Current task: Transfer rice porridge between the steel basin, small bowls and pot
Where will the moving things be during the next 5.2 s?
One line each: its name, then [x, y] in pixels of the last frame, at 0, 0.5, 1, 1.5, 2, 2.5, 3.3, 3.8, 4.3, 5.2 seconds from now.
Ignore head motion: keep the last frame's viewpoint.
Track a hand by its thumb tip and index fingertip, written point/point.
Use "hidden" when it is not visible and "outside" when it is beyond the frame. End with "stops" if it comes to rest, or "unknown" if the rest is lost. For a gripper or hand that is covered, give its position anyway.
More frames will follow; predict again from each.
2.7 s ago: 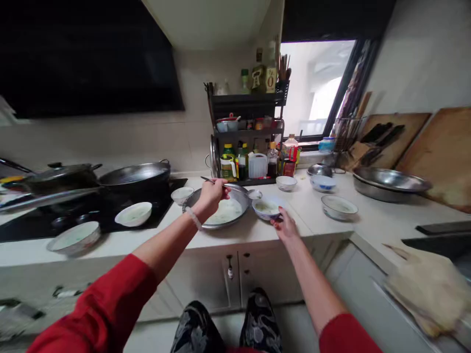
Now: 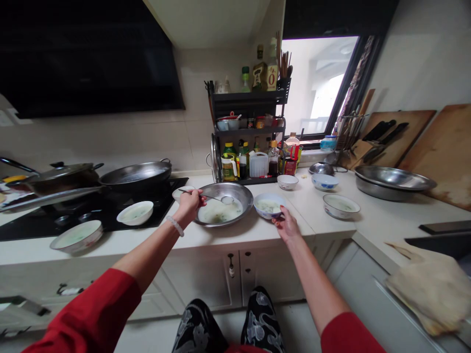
metal ladle: [209, 197] [211, 197] [230, 196] [254, 195] [247, 195] [205, 197] [201, 206] [205, 202] [207, 199] [206, 199]

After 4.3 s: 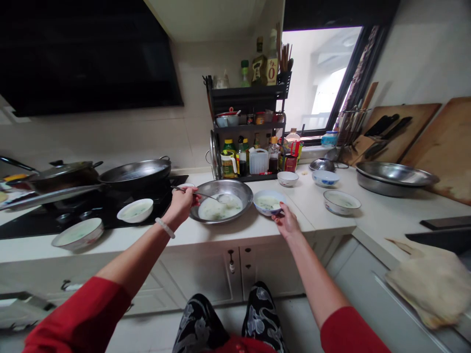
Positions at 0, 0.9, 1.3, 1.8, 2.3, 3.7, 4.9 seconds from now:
metal ladle: [206, 196] [205, 196] [206, 196] [206, 195] [206, 195] [236, 180] [205, 192]
left hand: [194, 192]/[197, 189] [192, 191]/[195, 189] [192, 191]/[195, 189] [193, 191]/[195, 189] [193, 190]/[195, 188] [222, 172]/[225, 171] [194, 190]/[197, 187]

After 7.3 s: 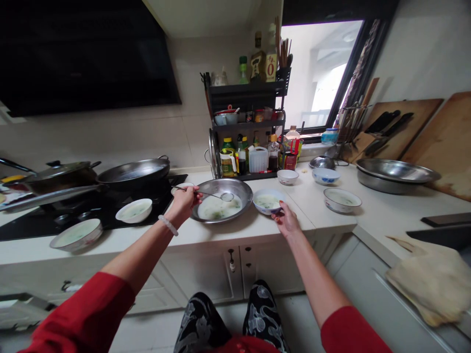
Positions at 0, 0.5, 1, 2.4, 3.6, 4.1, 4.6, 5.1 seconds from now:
metal ladle: [208, 194] [209, 194] [228, 182] [224, 187] [198, 196] [202, 194] [205, 195] [206, 195]
left hand: [196, 190]/[199, 187] [197, 190]/[200, 187] [213, 178]/[216, 176] [209, 187]/[211, 184] [188, 195]/[192, 192] [190, 191]/[192, 189] stops

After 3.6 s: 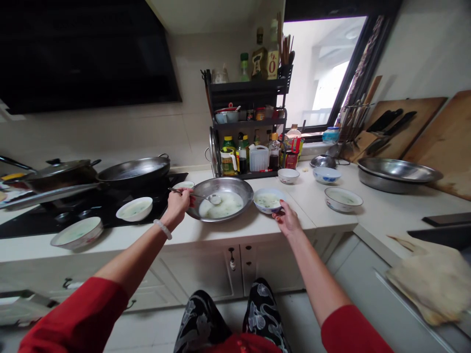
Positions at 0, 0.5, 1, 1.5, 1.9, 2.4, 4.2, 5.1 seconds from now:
metal ladle: [199, 195] [202, 193] [206, 194] [206, 193] [207, 192] [234, 182] [202, 196] [204, 192]
left hand: [189, 193]/[193, 191] [191, 189]/[193, 187] [193, 189]/[195, 186] [193, 189]/[196, 186] [194, 187]/[197, 185] [220, 175]/[222, 173] [192, 193]/[194, 191] [192, 187]/[193, 185]

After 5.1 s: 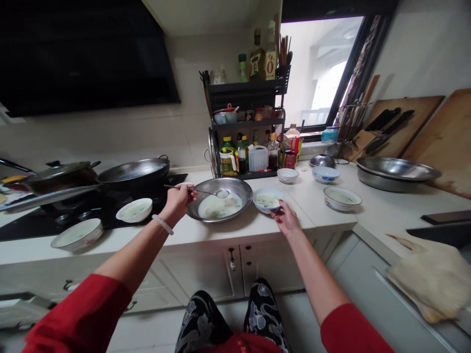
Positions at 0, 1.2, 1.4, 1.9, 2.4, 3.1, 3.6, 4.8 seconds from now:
metal ladle: [203, 192] [205, 192] [205, 192] [209, 189] [236, 182] [244, 188] hidden [207, 196]
left hand: [191, 187]/[193, 185] [193, 188]/[196, 186] [193, 187]/[196, 185] [197, 185]/[199, 183] [227, 176]/[229, 174] [235, 186]/[238, 185] unknown

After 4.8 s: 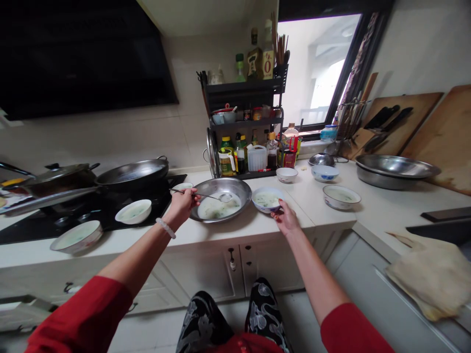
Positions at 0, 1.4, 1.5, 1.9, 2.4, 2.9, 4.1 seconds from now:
metal ladle: [206, 196] [229, 182] [231, 181] [252, 188] [240, 188] [198, 195] [201, 195]

